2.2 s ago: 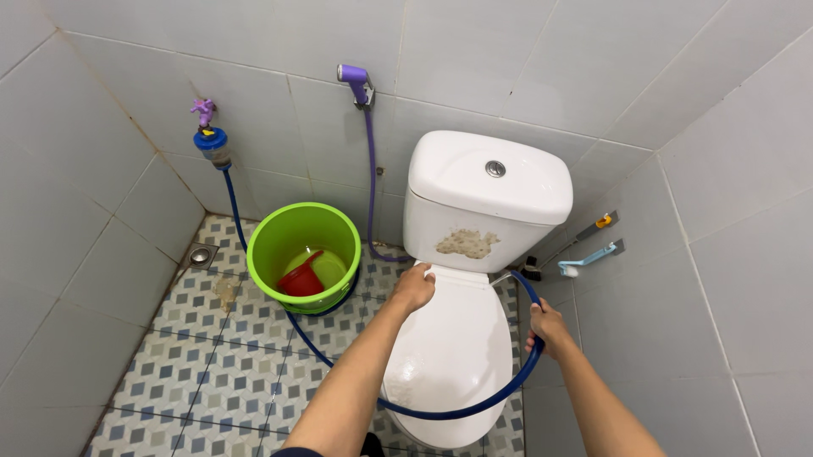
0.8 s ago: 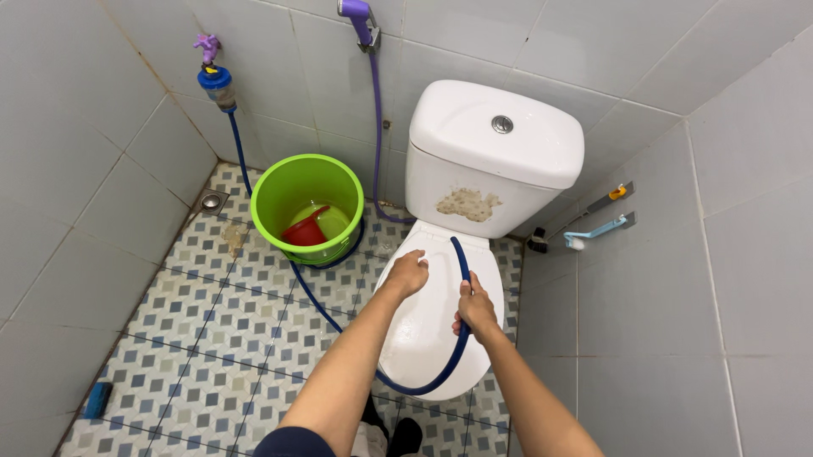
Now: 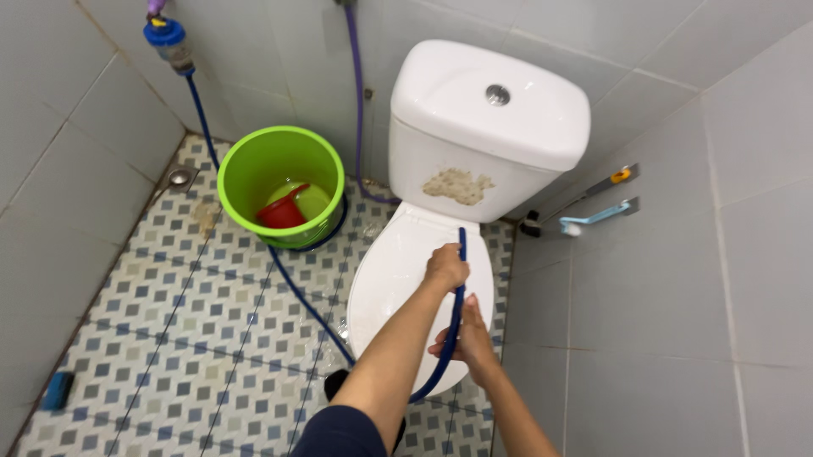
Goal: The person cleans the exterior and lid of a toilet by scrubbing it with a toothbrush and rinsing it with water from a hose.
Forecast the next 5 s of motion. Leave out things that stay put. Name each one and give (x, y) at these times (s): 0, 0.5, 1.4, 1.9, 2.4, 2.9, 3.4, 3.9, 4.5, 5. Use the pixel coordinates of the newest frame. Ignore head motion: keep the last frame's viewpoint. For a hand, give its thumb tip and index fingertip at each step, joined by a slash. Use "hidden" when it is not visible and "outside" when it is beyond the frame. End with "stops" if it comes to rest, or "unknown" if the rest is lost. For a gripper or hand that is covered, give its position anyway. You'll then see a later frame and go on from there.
blue water hose: (441, 366) (463, 389) (507, 364) (506, 363) (478, 364) (462, 374) (458, 365) (456, 357) (463, 369) (461, 388)
left hand: (462, 265)/(459, 246) (480, 300)/(474, 284) (448, 304)/(446, 297) (448, 285)/(447, 269) (410, 285)/(408, 268) (385, 293)/(387, 271) (384, 307)/(389, 268) (385, 309)/(389, 267) (396, 296)/(393, 268) (396, 313)/(388, 289)
right hand: (471, 297)/(466, 296) (481, 290)/(474, 299) (496, 283)/(491, 294) (477, 283)/(477, 300) (438, 279)/(443, 300) (417, 283)/(421, 293) (425, 272)/(432, 278) (414, 278)/(417, 282) (418, 284)/(421, 288) (410, 308)/(418, 310)

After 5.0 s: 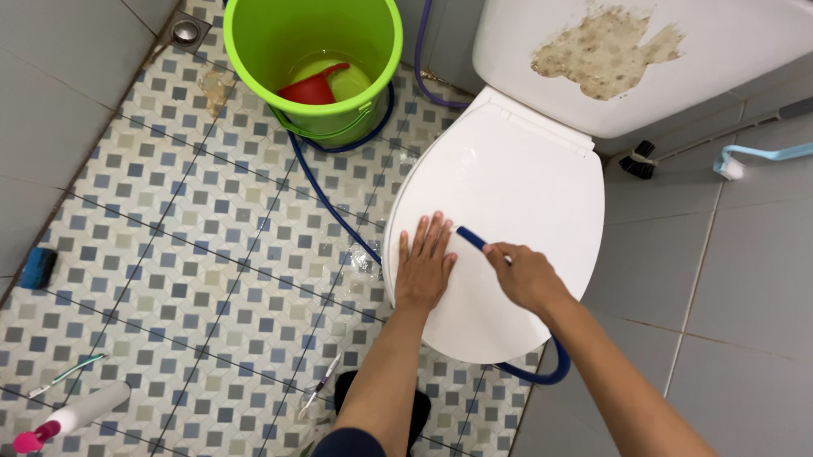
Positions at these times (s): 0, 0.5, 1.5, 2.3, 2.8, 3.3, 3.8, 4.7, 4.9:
blue water hose: (553, 377) (546, 386) (525, 397) (519, 403) (559, 417) (589, 429) (603, 447) (608, 432) (609, 427)
left hand: (456, 254)/(449, 221) (444, 270)/(434, 234) (419, 292)/(399, 257) (418, 295)/(402, 259) (454, 309)/(438, 273) (487, 319)/(463, 281) (523, 324)/(518, 285) (544, 327)/(550, 297) (541, 311)/(548, 281)
right hand: (489, 248)/(493, 255) (488, 265)/(491, 275) (471, 259)/(477, 289) (455, 285)/(463, 307) (496, 327)/(510, 356) (538, 342)/(545, 372) (564, 348)/(560, 371) (585, 320)/(576, 346) (580, 313)/(574, 342)

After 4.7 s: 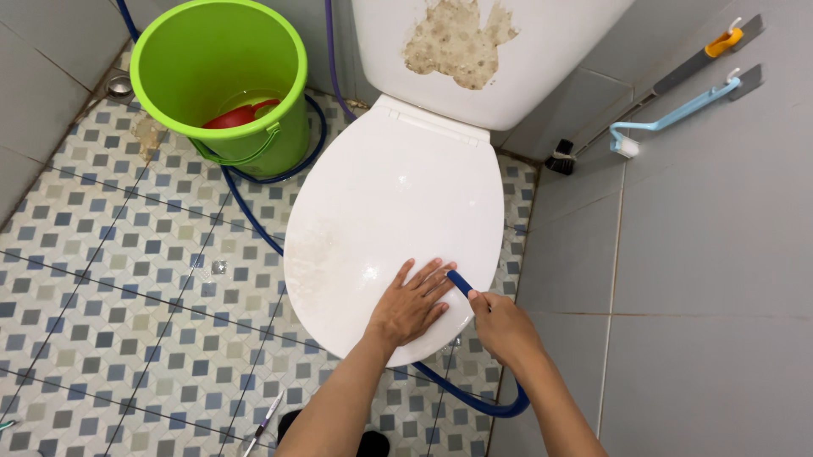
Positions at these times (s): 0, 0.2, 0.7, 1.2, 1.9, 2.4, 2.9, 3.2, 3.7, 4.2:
blue water hose: (503, 410) (502, 403) (485, 369) (473, 359) (438, 353) (435, 350) (411, 357) (403, 354) (446, 394) (466, 411)
left hand: (449, 309)/(455, 277) (444, 291)/(451, 261) (409, 249)/(409, 219) (385, 236)/(368, 200) (347, 249)/(317, 212) (353, 252)/(301, 210) (330, 253)/(296, 224) (327, 257)/(297, 228) (354, 303)/(331, 261) (373, 307)/(354, 265)
right hand: (474, 291)/(473, 321) (467, 283)/(468, 316) (458, 243)/(460, 277) (437, 233)/(441, 263) (392, 232)/(401, 266) (395, 224)/(404, 256) (353, 242)/(371, 271) (349, 262)/(369, 283) (385, 295)/(406, 323) (409, 309)/(423, 337)

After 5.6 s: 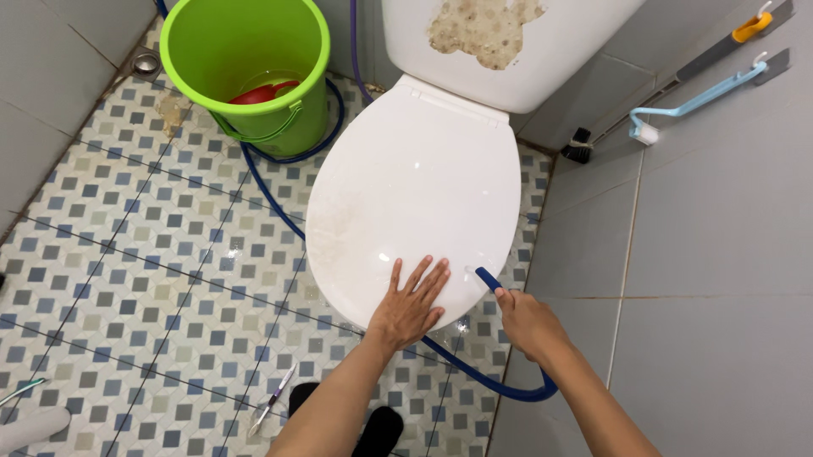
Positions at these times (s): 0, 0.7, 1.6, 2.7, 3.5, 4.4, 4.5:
blue water hose: (531, 395) (549, 373) (560, 305) (553, 246) (549, 238) (532, 270) (531, 274)
left hand: (443, 310)/(447, 271) (480, 300)/(484, 265) (506, 240)/(511, 211) (514, 193)/(514, 162) (495, 155)/(488, 126) (440, 182)/(432, 151) (438, 186)/(431, 156)
right hand: (501, 288)/(503, 323) (527, 270)/(525, 302) (537, 203)/(531, 225) (541, 140)/(540, 161) (527, 133)/(529, 157) (494, 171)/(500, 190) (489, 178)/(495, 195)

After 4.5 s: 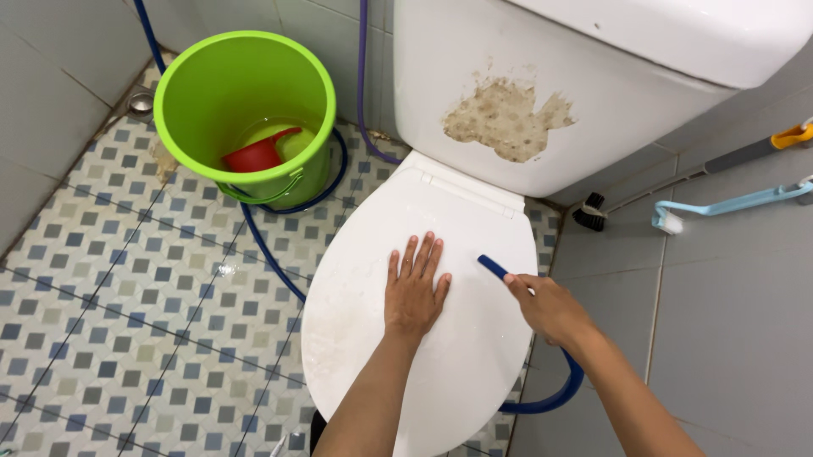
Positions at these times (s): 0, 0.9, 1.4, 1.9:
blue water hose: (561, 397) (594, 455) outside outside
left hand: (447, 276)/(438, 241) (459, 340)/(454, 299) (461, 362)/(464, 323) (459, 365)/(455, 327)
right hand: (506, 278)/(513, 289) (539, 332)/(536, 339) (523, 348)/(527, 353) (493, 375)/(498, 372)

